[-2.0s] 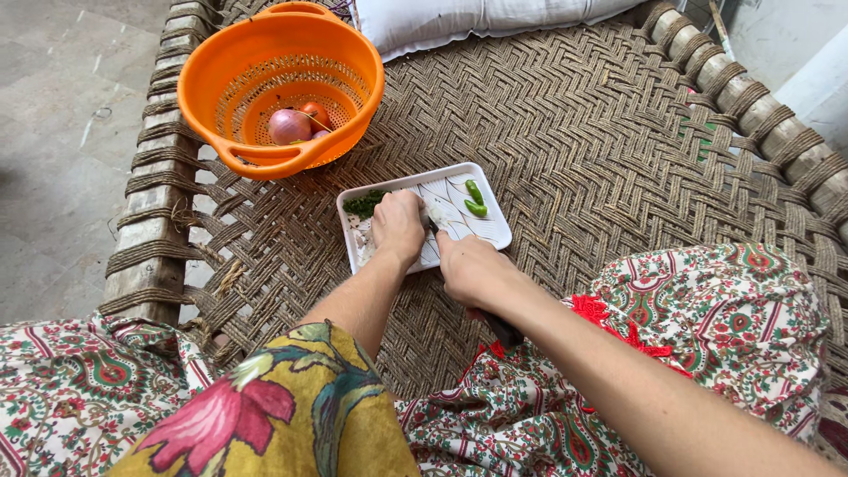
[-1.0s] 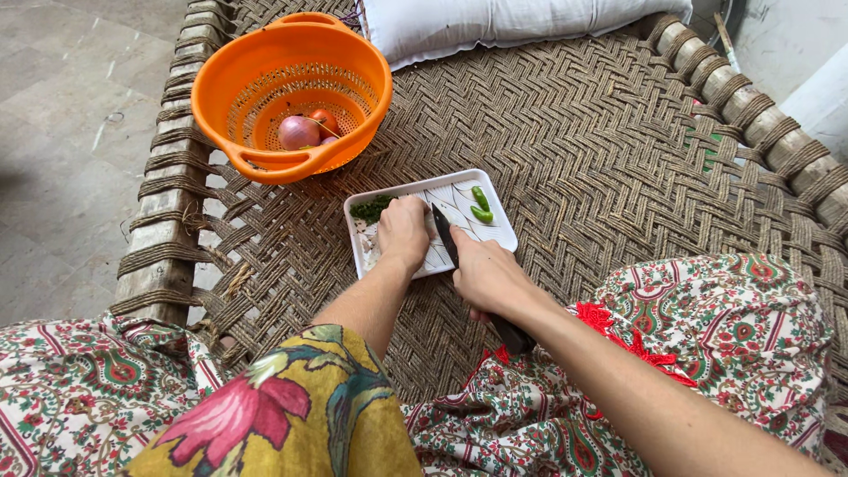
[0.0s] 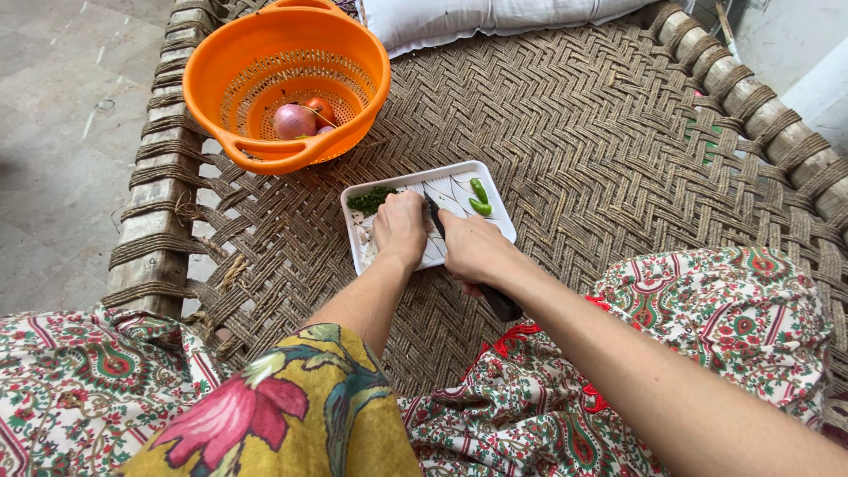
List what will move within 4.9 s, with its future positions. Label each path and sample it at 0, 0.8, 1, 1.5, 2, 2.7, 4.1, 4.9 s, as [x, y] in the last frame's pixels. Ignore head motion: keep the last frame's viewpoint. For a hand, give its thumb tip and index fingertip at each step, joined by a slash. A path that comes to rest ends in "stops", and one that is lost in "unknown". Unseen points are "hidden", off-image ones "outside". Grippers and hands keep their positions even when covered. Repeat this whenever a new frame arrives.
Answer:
black kitchen knife: [439, 225] [435, 226] [438, 234] [451, 241] [445, 239] [432, 220] [443, 240] [441, 237]
right hand: [462, 254]/[445, 223] [463, 270]/[447, 221] [465, 272]/[452, 238] [473, 272]/[462, 221] [466, 266]/[448, 218] [463, 261]/[445, 222] [466, 272]/[453, 219] [467, 271]/[455, 224]

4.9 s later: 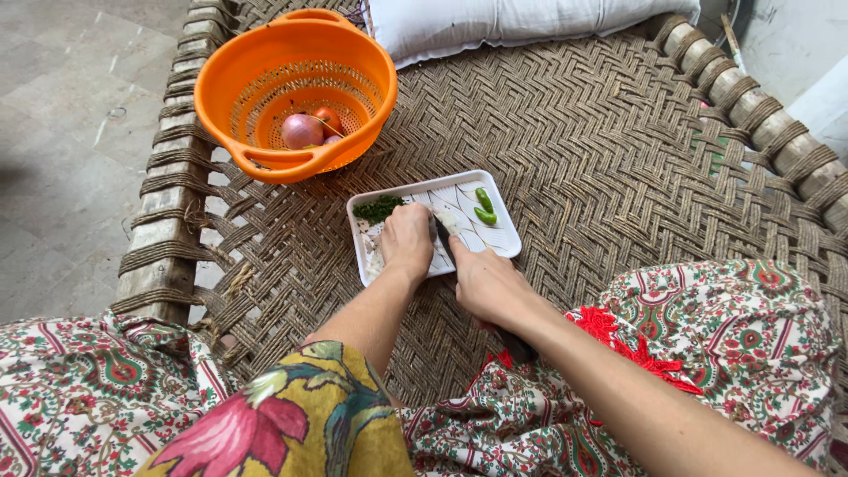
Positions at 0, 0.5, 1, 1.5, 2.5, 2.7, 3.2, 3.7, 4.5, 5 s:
black kitchen knife: [445, 242] [452, 233] [447, 225] [457, 246] [471, 234] [465, 235] [450, 229] [462, 246] [450, 245] [463, 251]
white onion pieces: [444, 220] [434, 228] [435, 230] [433, 224] [442, 225] [443, 225] [453, 221] [441, 232] [459, 222] [462, 219]
left hand: [422, 226]/[424, 226] [424, 230]/[425, 232] [423, 225]/[426, 222] [428, 231]/[422, 224] [441, 248]/[440, 205] [441, 248]/[442, 209] [434, 242]/[429, 222] [436, 249]/[437, 215] [426, 222]/[430, 223] [425, 221]/[430, 217]
right hand: [471, 277]/[459, 229] [474, 252]/[454, 209] [477, 248]/[450, 215] [482, 270]/[462, 227] [496, 261]/[478, 214] [488, 260]/[470, 216] [477, 263]/[462, 234] [482, 277]/[472, 226] [466, 296]/[466, 241] [479, 293]/[480, 237]

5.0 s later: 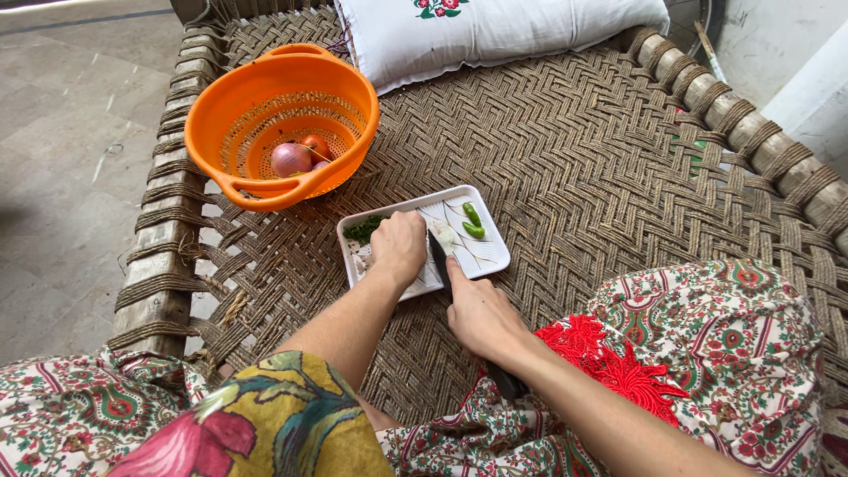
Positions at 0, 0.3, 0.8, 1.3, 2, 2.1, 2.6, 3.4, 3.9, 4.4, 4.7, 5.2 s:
black kitchen knife: [443, 268] [455, 266] [462, 272] [456, 264] [442, 271] [442, 271] [457, 270] [461, 267] [455, 266] [453, 268] [448, 268] [439, 255]
white onion pieces: [444, 236] [446, 232] [438, 240] [430, 249] [441, 238] [443, 238] [450, 233] [430, 246] [435, 241] [446, 235] stops
left hand: [408, 239]/[413, 235] [424, 237]/[425, 235] [435, 236]/[439, 232] [425, 253]/[425, 236] [417, 247]/[420, 251] [419, 243]/[423, 244] [427, 251]/[429, 246] [430, 261]/[422, 232] [420, 243]/[428, 238] [417, 244]/[422, 248] stops
right hand: [460, 308]/[459, 253] [468, 300]/[469, 248] [475, 299]/[468, 245] [470, 296]/[464, 243] [459, 309]/[452, 256] [459, 308]/[451, 254] [473, 300]/[466, 248] [479, 296]/[467, 243] [472, 296]/[463, 244] [472, 298]/[463, 243] [467, 299]/[457, 248] [457, 295]/[452, 247]

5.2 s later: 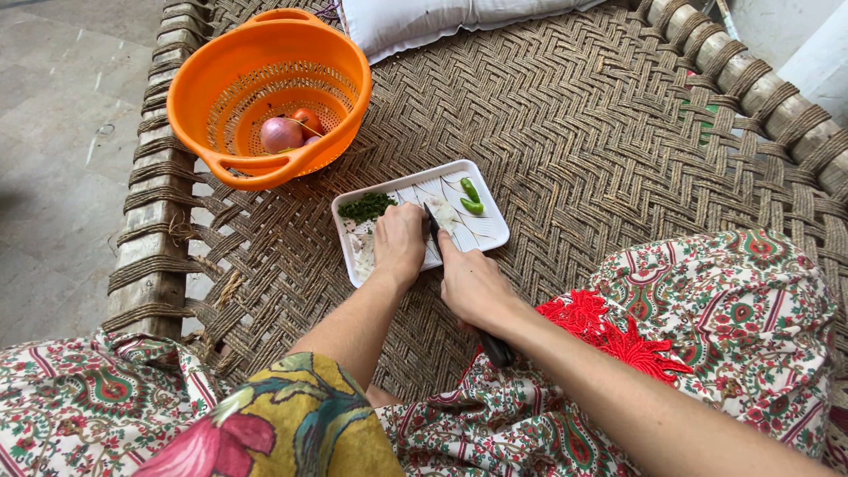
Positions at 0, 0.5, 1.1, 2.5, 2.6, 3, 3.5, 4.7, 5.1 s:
black kitchen knife: [436, 236] [433, 232] [444, 251] [433, 246] [442, 250] [451, 252] [450, 249] [430, 244] [433, 246]
white onion pieces: [444, 216] [442, 215] [439, 215] [441, 220] [441, 217] [427, 224] [426, 224] [437, 221] [437, 220]
left hand: [418, 224]/[420, 226] [417, 224]/[419, 226] [413, 222]/[417, 222] [418, 231]/[418, 226] [421, 230]/[421, 224] [421, 240]/[414, 222] [422, 240]/[412, 222] [416, 239]/[414, 232] [406, 225]/[407, 232]
right hand: [455, 276]/[450, 226] [456, 271]/[444, 226] [462, 282]/[448, 230] [455, 286]/[450, 231] [460, 283]/[454, 231] [471, 284]/[457, 228] [470, 284]/[455, 230] [461, 280]/[444, 239] [462, 282]/[446, 239]

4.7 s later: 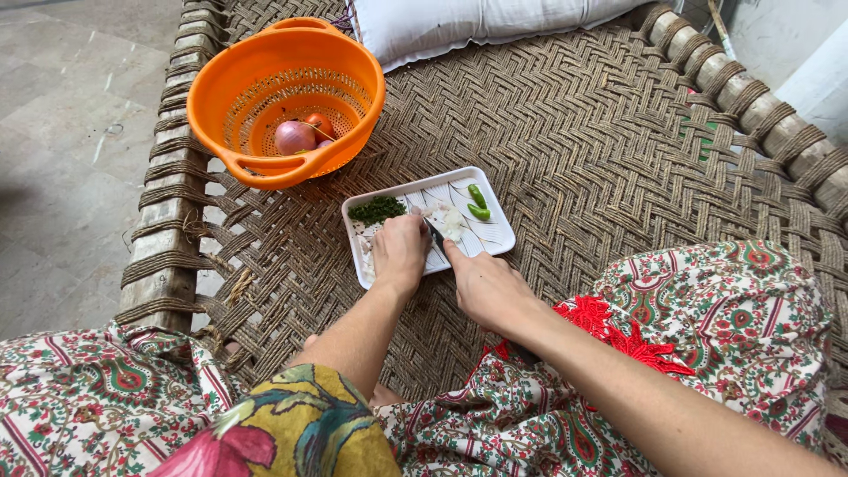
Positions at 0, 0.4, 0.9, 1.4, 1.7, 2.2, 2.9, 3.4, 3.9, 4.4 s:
black kitchen knife: [440, 242] [443, 245] [448, 255] [440, 248] [441, 250] [446, 256] [451, 255] [453, 255] [446, 253] [439, 247]
left hand: [425, 238]/[423, 231] [415, 224]/[416, 231] [419, 233]/[420, 226] [411, 229]/[418, 226] [413, 230]/[417, 228] [411, 232]/[415, 230] [426, 247]/[427, 225] [420, 243]/[420, 234] [418, 239]/[415, 234] [411, 226]/[412, 230]
right hand: [470, 278]/[453, 239] [470, 281]/[456, 238] [469, 286]/[456, 238] [468, 283]/[451, 237] [469, 286]/[452, 239] [467, 290]/[450, 239] [472, 289]/[457, 238] [475, 288]/[461, 235] [471, 295]/[458, 244] [467, 288]/[453, 242]

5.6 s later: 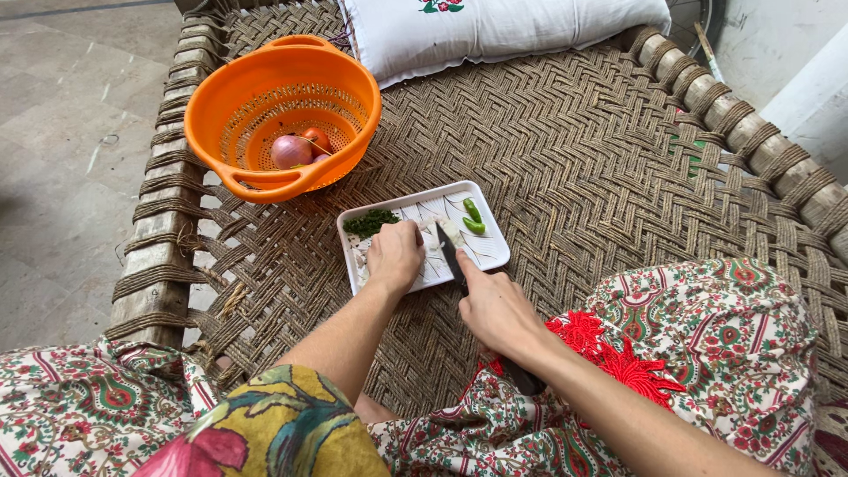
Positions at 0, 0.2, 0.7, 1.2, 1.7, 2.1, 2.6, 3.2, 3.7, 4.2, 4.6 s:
black kitchen knife: [453, 261] [462, 259] [449, 263] [447, 260] [441, 256] [440, 254] [453, 244] [439, 226] [449, 243] [438, 231] [458, 235]
white onion pieces: [435, 237] [438, 236] [445, 230] [444, 229] [445, 231] [446, 231] [434, 225] [451, 224] [449, 224] [451, 227] [440, 226]
left hand: [416, 247]/[414, 244] [421, 245]/[422, 239] [426, 248]/[423, 241] [424, 248]/[418, 239] [425, 248]/[415, 238] [420, 247]/[412, 234] [421, 224]/[419, 218] [412, 216]/[412, 214] [415, 219]/[410, 218] [410, 216]/[410, 219] [429, 222]/[428, 214]
right hand: [471, 301]/[465, 248] [479, 296]/[474, 244] [467, 302]/[460, 250] [470, 300]/[462, 248] [465, 298]/[455, 249] [467, 296]/[455, 250] [473, 276]/[461, 228] [464, 255]/[450, 223] [467, 266]/[455, 226] [463, 263]/[448, 233] [478, 261]/[466, 220]

